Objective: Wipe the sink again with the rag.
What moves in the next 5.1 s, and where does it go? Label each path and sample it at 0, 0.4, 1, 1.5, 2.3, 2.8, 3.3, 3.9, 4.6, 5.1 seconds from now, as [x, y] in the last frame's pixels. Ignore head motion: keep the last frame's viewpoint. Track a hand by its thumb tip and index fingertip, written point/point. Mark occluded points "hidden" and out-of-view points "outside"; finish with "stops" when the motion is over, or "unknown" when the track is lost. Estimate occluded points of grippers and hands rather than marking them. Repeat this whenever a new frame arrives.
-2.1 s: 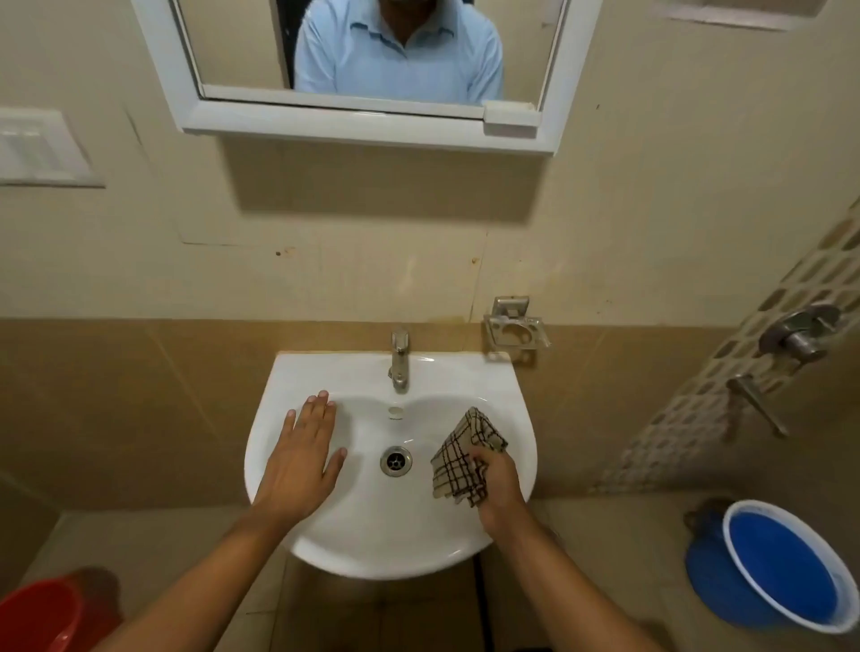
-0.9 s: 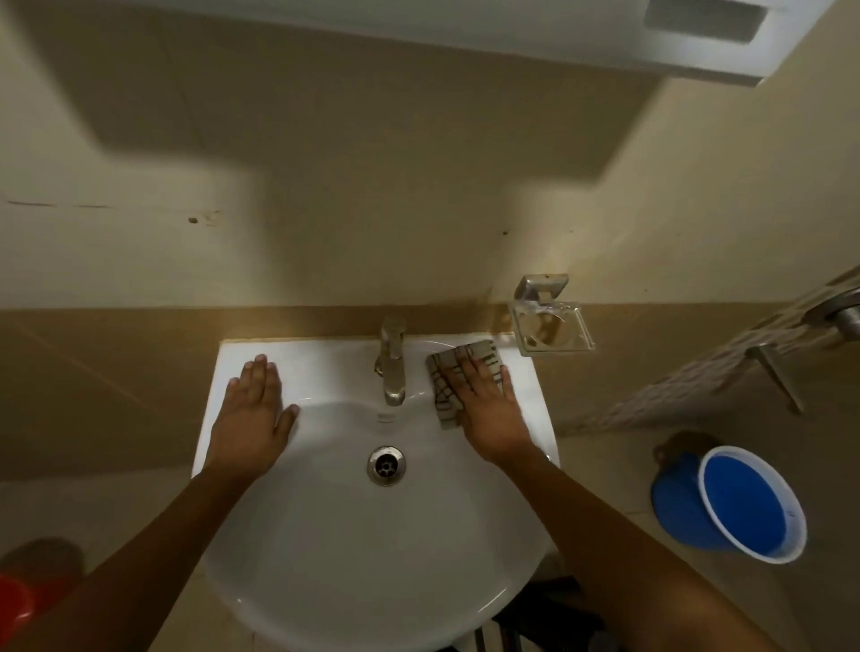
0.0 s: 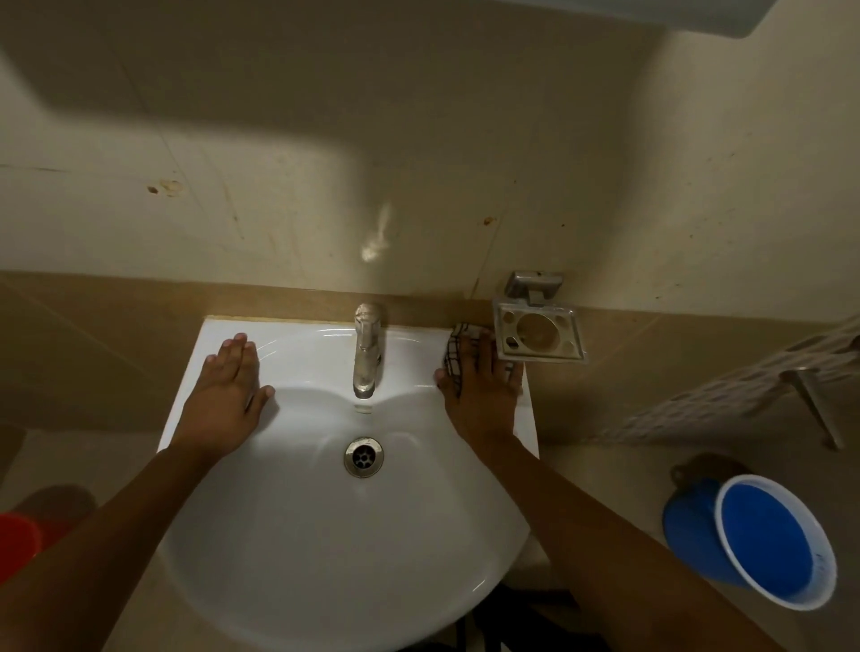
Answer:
beige plaid rag: [476, 355] [420, 357] [327, 392] [324, 349] [285, 351] [239, 348] [193, 403] [230, 608] [384, 620] [280, 627]
left hand: [270, 386]/[249, 346] [264, 389]/[248, 346] [230, 384]/[217, 341] [218, 391]/[206, 345] [195, 391]/[203, 347] [183, 405]/[184, 362] [144, 432]/[165, 435] [155, 562]/[167, 527] [185, 591]/[195, 567] [198, 552]/[198, 520]
right hand: [445, 371]/[468, 339] [385, 401]/[393, 349] [322, 443]/[308, 389] [286, 372]/[321, 331] [243, 364]/[280, 329] [206, 370]/[218, 328] [149, 434]/[165, 383] outside/[217, 581] outside/[366, 602] outside/[273, 587]

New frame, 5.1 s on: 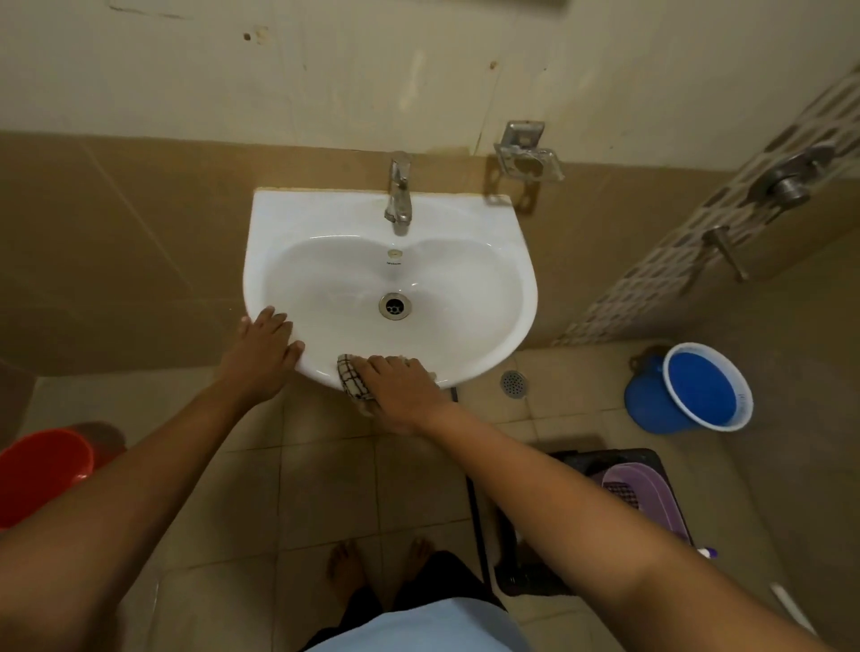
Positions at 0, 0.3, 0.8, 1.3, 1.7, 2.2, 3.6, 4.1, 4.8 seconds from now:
beige plaid rag: [368, 379] [460, 366] [513, 285] [457, 219] [464, 230] [490, 308] [460, 290] [441, 240] [334, 259]
left hand: [294, 342]/[285, 329] [290, 334]/[279, 318] [282, 317]/[266, 275] [274, 316]/[259, 272] [269, 306]/[258, 263] [261, 289]/[261, 246] [263, 291]/[264, 245] [264, 289]/[264, 250] [257, 281]/[263, 243]
right hand: [361, 400]/[357, 356] [448, 385]/[443, 351] [502, 304]/[502, 267] [447, 259]/[438, 213] [479, 259]/[449, 227] [461, 329]/[467, 303] [459, 289]/[458, 279] [432, 239]/[441, 247] [308, 242]/[344, 266]

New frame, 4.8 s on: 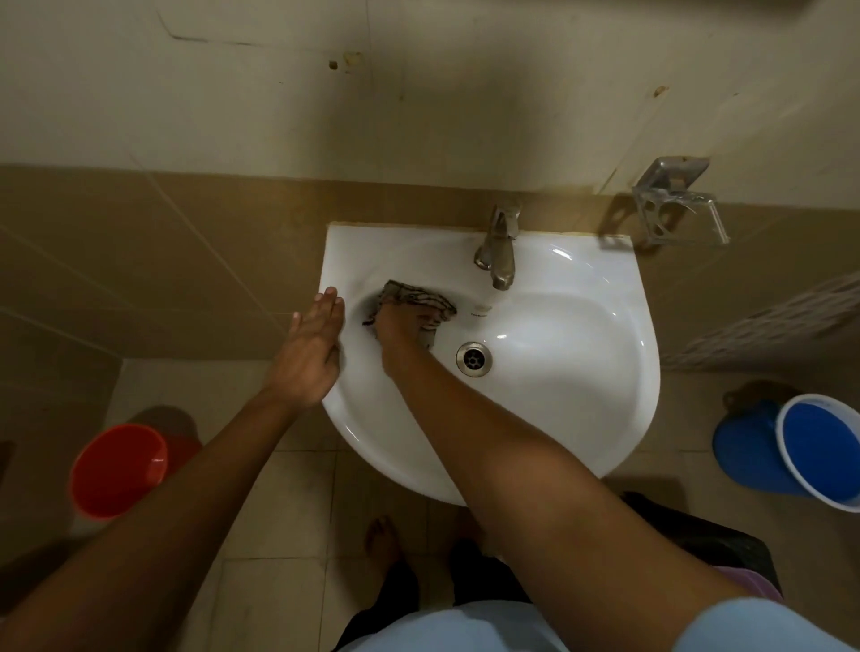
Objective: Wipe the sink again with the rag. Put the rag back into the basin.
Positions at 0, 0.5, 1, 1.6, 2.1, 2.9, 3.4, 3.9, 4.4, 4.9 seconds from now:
beige plaid rag: [413, 308] [433, 374] [529, 378] [443, 436] [498, 451] [487, 436] [508, 474] [478, 400] [594, 421] [822, 503]
left hand: [328, 341]/[337, 296] [324, 337]/[337, 294] [325, 342]/[336, 294] [329, 341]/[332, 296] [331, 345]/[332, 299] [455, 397]/[493, 398] [500, 491]/[498, 447] [462, 409]/[469, 374] [570, 373]/[640, 390] [824, 552]/[793, 531]
right hand: [385, 290]/[422, 312] [445, 401]/[430, 369] [516, 415]/[524, 390] [450, 453]/[438, 414] [508, 455]/[507, 442] [548, 385]/[476, 401] [513, 469]/[511, 427] [507, 400]/[511, 375] [582, 377]/[566, 358] [830, 482]/[799, 465]

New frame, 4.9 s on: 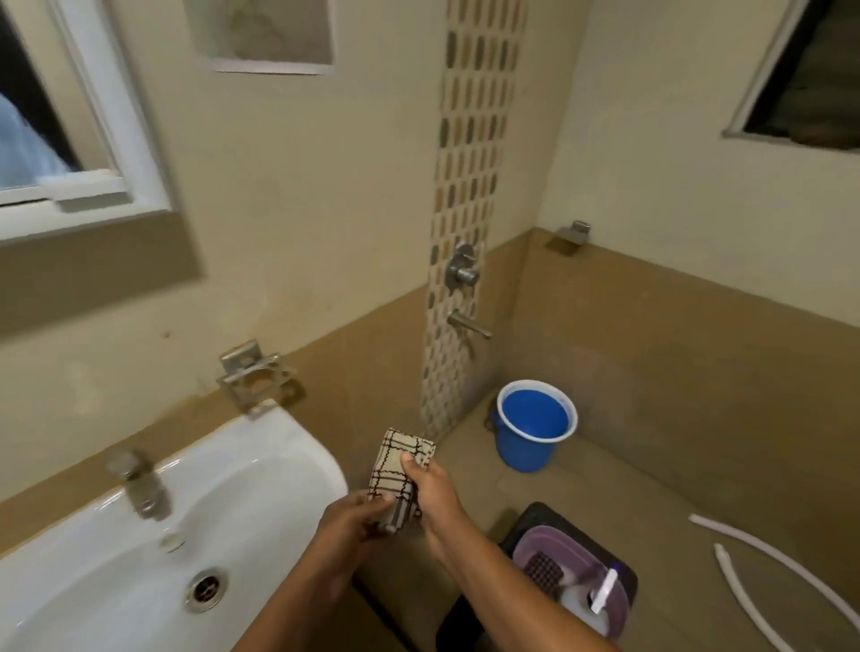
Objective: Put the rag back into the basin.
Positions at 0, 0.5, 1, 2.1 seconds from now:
beige plaid rag: [399, 475] [548, 480] [569, 562] [539, 567]
left hand: [398, 502]/[400, 503] [543, 493]/[542, 497] [557, 557]/[557, 545] [514, 552]/[519, 549]
right hand: [397, 459]/[391, 462] [549, 481]/[545, 469] [579, 561]/[574, 554] [546, 567]/[548, 574]

